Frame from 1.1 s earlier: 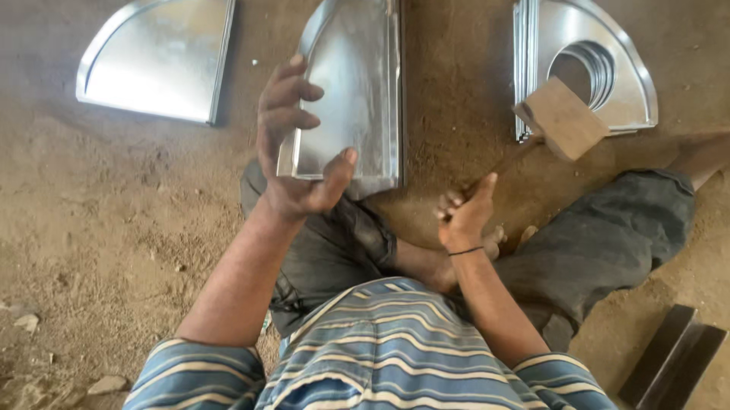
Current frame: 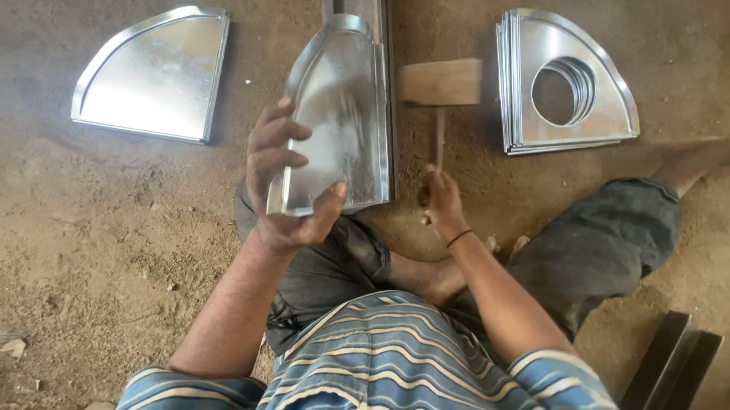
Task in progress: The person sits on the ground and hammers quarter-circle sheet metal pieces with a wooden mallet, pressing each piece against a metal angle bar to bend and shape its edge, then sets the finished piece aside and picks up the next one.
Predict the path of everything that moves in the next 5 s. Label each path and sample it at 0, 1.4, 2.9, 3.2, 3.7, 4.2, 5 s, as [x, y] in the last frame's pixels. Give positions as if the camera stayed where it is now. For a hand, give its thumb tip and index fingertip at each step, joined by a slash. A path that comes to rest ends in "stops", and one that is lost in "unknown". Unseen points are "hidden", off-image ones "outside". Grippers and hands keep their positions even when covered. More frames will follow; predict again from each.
quarter-circle sheet metal piece: [336, 123] [344, 122] [336, 106] [310, 129] [322, 176] [324, 171] [335, 166]
wooden mallet: [440, 100] [497, 84] hidden [438, 166] [431, 166] [431, 173] [431, 174]
left hand: [339, 179]/[300, 152] [344, 185]/[309, 159] [290, 114]/[289, 98] [236, 154]/[239, 131] [270, 231]/[273, 222] [317, 244]/[317, 240] [259, 173]/[309, 148]
right hand: [443, 159]/[431, 173] [464, 142]/[449, 165] unknown

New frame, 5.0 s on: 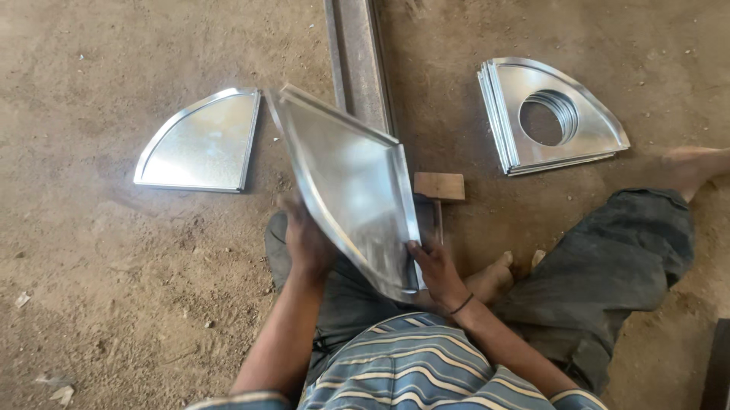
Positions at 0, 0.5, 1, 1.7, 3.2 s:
quarter-circle sheet metal piece: [351, 191] [367, 196] [367, 208] [364, 207] [375, 188]
wooden mallet: [439, 198] [439, 198] [439, 198] [439, 198] [464, 175]
left hand: [289, 197]/[328, 176] [358, 122]/[362, 123] [355, 121]/[365, 145] [352, 128]/[364, 146] [352, 119]/[372, 127]
right hand: [412, 244]/[404, 241] [401, 246]/[392, 243] [402, 251]/[394, 246] [404, 252]/[395, 247] [447, 244]/[447, 239]

